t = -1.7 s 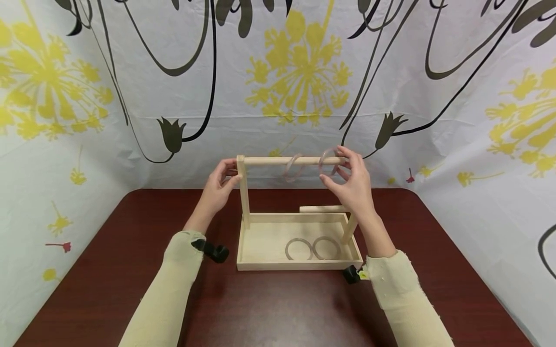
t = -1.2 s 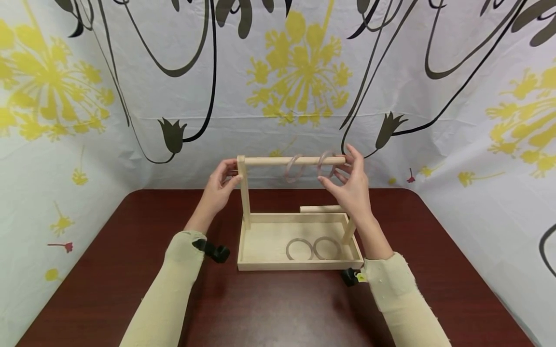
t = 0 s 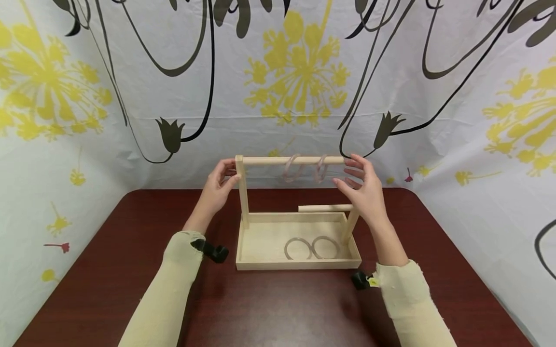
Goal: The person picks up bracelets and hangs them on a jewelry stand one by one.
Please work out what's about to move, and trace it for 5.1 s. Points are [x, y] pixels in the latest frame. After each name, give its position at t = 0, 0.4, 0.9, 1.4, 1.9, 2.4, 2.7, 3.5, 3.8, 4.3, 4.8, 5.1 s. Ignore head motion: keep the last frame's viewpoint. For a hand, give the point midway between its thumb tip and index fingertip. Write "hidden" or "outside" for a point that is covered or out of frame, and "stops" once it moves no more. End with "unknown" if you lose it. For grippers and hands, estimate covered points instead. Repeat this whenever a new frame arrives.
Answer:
left hand: [245, 169] [245, 168] [245, 168] [244, 168] [245, 167] [247, 174] [249, 180] [270, 202] [277, 209] [288, 223] [294, 235] [297, 240]
right hand: [348, 168] [358, 182] [359, 199] [357, 206] stops

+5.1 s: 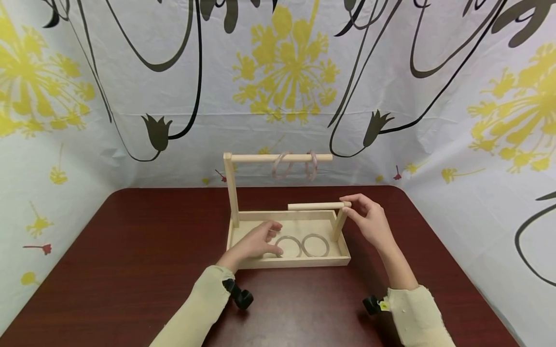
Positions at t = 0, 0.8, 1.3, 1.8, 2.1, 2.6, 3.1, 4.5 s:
translucent gray bracelet: [288, 247] [288, 247] [284, 243] [280, 233] [278, 229] [273, 221] [272, 215] [278, 208]
left hand: [287, 239] [291, 248] [289, 243] [283, 233] [279, 229] [274, 222] [271, 217] [278, 210]

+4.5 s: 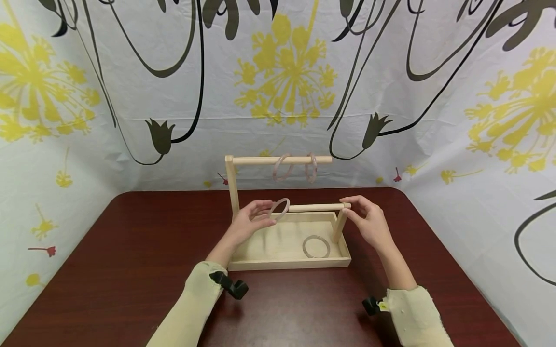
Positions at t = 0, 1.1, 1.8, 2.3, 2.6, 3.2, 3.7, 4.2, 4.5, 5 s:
translucent gray bracelet: [279, 209] [291, 209] [300, 210] [303, 213] [310, 214] stops
left hand: [278, 211] [292, 211] [299, 212] [302, 213] [302, 213] [298, 216] [298, 219] [300, 225] [304, 229] [312, 238]

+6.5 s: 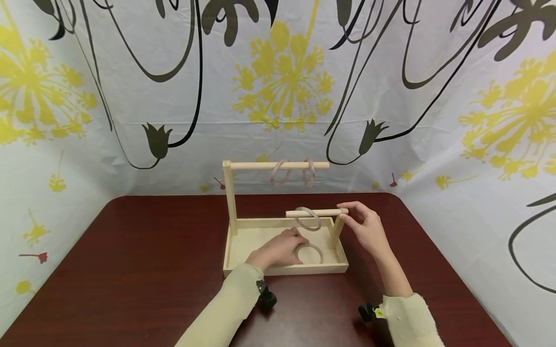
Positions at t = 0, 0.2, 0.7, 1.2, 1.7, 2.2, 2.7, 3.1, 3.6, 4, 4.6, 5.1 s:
translucent gray bracelet: [308, 254] [304, 254] [296, 249] [291, 246] [285, 239] [280, 231] [280, 225] [283, 220] [288, 220] stops
left hand: [311, 254] [306, 253] [299, 250] [294, 247] [289, 240] [283, 232] [283, 226] [287, 221] [291, 222] [294, 221] [293, 222] [290, 215]

